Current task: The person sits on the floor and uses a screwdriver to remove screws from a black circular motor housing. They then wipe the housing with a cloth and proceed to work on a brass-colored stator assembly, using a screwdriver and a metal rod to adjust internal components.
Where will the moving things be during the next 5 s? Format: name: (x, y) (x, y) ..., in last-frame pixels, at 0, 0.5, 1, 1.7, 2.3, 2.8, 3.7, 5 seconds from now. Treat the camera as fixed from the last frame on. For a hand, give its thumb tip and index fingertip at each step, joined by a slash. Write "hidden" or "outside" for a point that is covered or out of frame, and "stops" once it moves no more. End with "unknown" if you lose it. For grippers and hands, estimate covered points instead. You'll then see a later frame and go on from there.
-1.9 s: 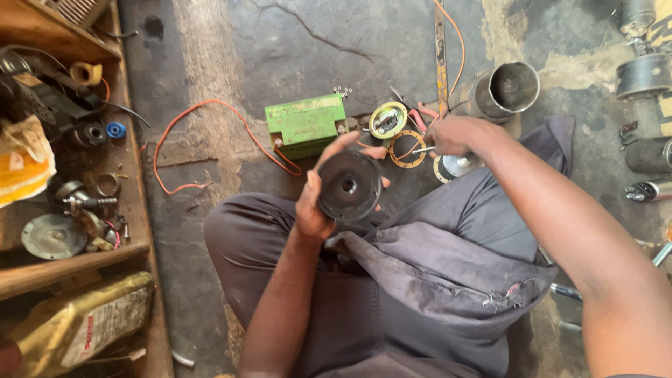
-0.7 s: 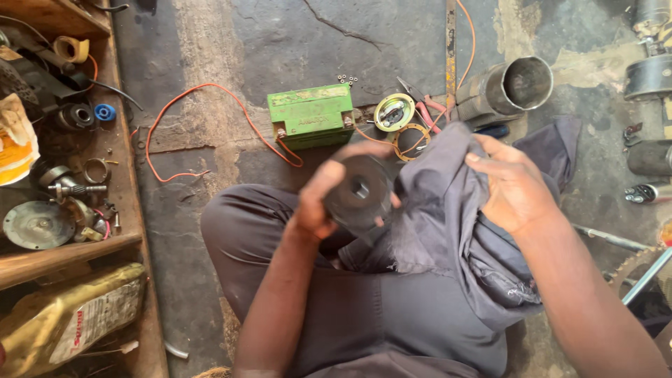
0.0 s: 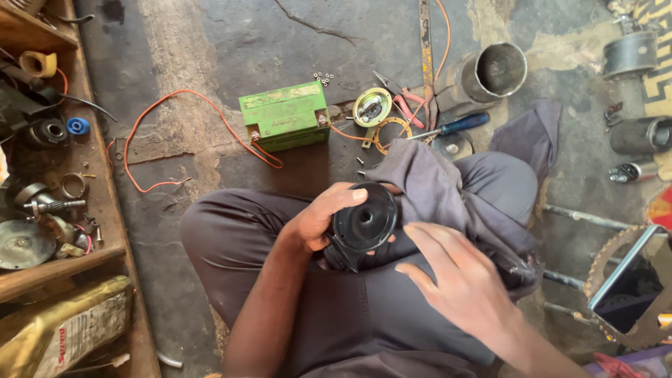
black circular motor housing: (363, 220) (360, 226) (355, 205) (378, 218) (380, 222) (381, 224) (373, 220) (356, 230)
grey-purple cloth: (446, 210) (458, 196) (442, 226) (456, 211) (450, 199) (459, 212) (460, 214) (425, 214)
left hand: (362, 192)/(395, 196) (353, 193)/(398, 199) (329, 175)/(379, 161) (350, 180)/(396, 183) (358, 183)/(395, 183) (356, 183)/(402, 192) (341, 180)/(392, 188) (348, 184)/(389, 184)
right hand: (407, 266)/(419, 224) (438, 237)/(436, 208) (470, 207)/(456, 184) (404, 234)/(428, 189) (403, 227)/(418, 187) (407, 233)/(424, 194) (410, 243)/(412, 210) (416, 254)/(404, 240)

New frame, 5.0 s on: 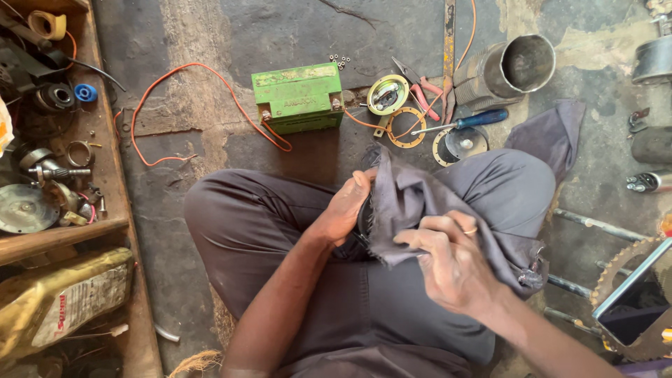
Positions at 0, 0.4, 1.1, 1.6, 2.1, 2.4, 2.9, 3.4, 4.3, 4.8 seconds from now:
black circular motor housing: (364, 220) (383, 219) (380, 208) (372, 195) (374, 202) (378, 204) (372, 196) stops
grey-purple cloth: (441, 212) (465, 229) (468, 221) (445, 203) (441, 196) (442, 194) (451, 206) (468, 229) (446, 214) (431, 214)
left hand: (360, 174)/(402, 175) (367, 178)/(405, 171) (360, 192)/(402, 165) (337, 191)/(383, 153) (359, 182)/(393, 165) (370, 175)/(398, 169) (350, 176)/(388, 158) (353, 186)/(390, 157) (368, 195)/(389, 160) (356, 201)/(387, 155)
right hand: (425, 250)/(415, 236) (410, 235)/(412, 193) (400, 225)/(416, 172) (449, 208)/(459, 166) (425, 218)/(406, 200) (412, 231)/(402, 214) (462, 183)/(451, 180) (410, 221)/(416, 182) (450, 203)/(462, 177) (425, 233)/(446, 187)

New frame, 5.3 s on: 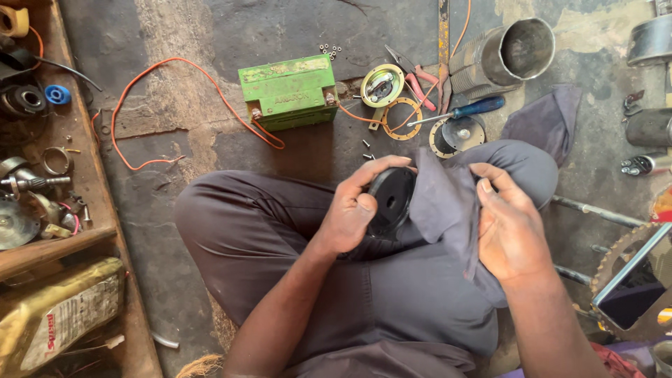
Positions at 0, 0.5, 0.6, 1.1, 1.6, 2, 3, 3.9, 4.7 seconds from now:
black circular motor housing: (390, 201) (388, 199) (393, 205) (402, 215) (402, 205) (365, 201) (342, 169) (368, 181) (379, 195)
grey-purple cloth: (452, 210) (478, 196) (494, 190) (460, 199) (442, 220) (480, 185) (431, 191) (448, 187) (480, 221)
left hand: (365, 204)/(403, 162) (366, 191)/(398, 156) (366, 195)/(408, 161) (394, 192)/(423, 179) (402, 203)/(417, 169) (317, 211)/(375, 160) (303, 173)/(318, 133) (312, 167)/(362, 138) (337, 161)/(393, 157)
right hand: (484, 187)/(473, 168) (490, 198)/(534, 162) (506, 189)/(555, 165) (450, 232)/(427, 218) (437, 231)/(447, 186) (516, 203)/(529, 167) (436, 204)/(452, 162) (460, 191)/(482, 142) (383, 232)/(423, 165)

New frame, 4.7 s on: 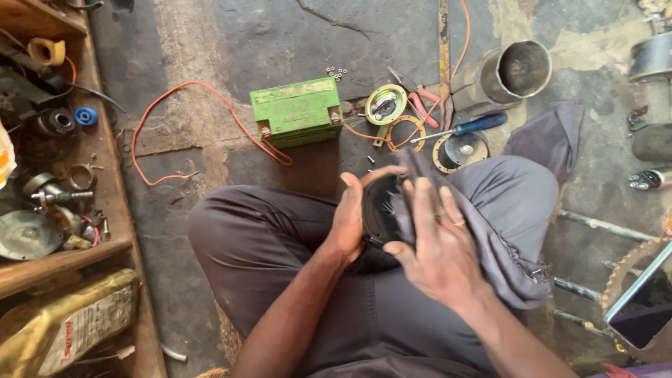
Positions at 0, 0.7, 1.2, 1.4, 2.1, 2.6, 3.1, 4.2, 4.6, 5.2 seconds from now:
black circular motor housing: (384, 210) (379, 212) (392, 205) (405, 212) (403, 219) (395, 219) (402, 218) (338, 162) (341, 163) (337, 166)
grey-purple cloth: (481, 233) (479, 233) (482, 242) (496, 252) (492, 260) (476, 256) (489, 262) (448, 223) (437, 222) (451, 237)
left hand: (343, 177)/(398, 173) (346, 180)/(393, 169) (407, 207)/(399, 166) (431, 249)/(410, 174) (421, 261)/(412, 180) (414, 245)/(412, 185) (417, 274)/(426, 208) (278, 150)/(316, 141) (285, 150)/(315, 143) (285, 155)/(310, 133)
right hand: (388, 244)/(424, 180) (393, 260)/(424, 201) (397, 258)/(417, 192) (410, 262)/(416, 192) (411, 238)/(430, 194) (402, 261)/(425, 194) (415, 244)/(419, 181) (402, 229)/(448, 173) (382, 275)/(404, 223) (391, 226)/(396, 233)

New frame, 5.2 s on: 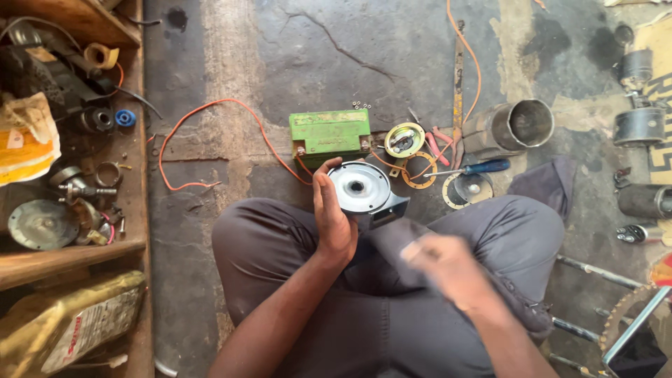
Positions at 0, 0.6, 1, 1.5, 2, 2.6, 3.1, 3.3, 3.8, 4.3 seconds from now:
black circular motor housing: (361, 192) (367, 206) (364, 201) (365, 200) (376, 203) (390, 213) (396, 216) (397, 215) (386, 210) (386, 210)
grey-purple cloth: (462, 268) (474, 273) (470, 280) (457, 232) (472, 281) (468, 283) (483, 285) (487, 286) (485, 286) (481, 285)
left hand: (316, 177)/(337, 159) (348, 192)/(351, 175) (381, 202)/(353, 179) (348, 172)/(343, 169) (372, 188)/(363, 180) (384, 221)/(378, 189) (390, 229)/(385, 192) (392, 226)/(386, 191) (383, 211)/(372, 189) (394, 202)/(378, 185)
right hand: (404, 254)/(408, 261) (392, 237)/(395, 232) (389, 250)/(394, 257) (457, 226)/(453, 219) (374, 274)/(394, 238) (414, 282)/(381, 238) (389, 274)/(378, 233) (383, 260)/(384, 231) (386, 239)/(400, 243) (383, 249)/(388, 257)

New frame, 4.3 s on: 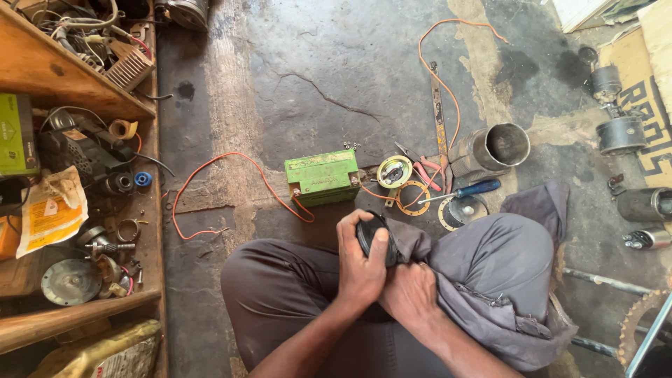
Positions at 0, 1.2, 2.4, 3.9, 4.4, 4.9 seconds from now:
black circular motor housing: (376, 239) (383, 247) (333, 218) (354, 243) (362, 240) (350, 244)
grey-purple cloth: (483, 307) (470, 315) (457, 303) (455, 310) (462, 321) (456, 296)
left hand: (383, 231)/(367, 216) (376, 261)/(368, 224) (331, 226)/(314, 190) (320, 214)/(341, 215) (334, 228)/(358, 200) (334, 253)/(356, 219)
right hand: (384, 280)/(390, 287) (407, 303)/(377, 269) (399, 266)/(392, 244) (385, 266)/(385, 260) (380, 268)/(375, 271) (389, 282)/(394, 269)

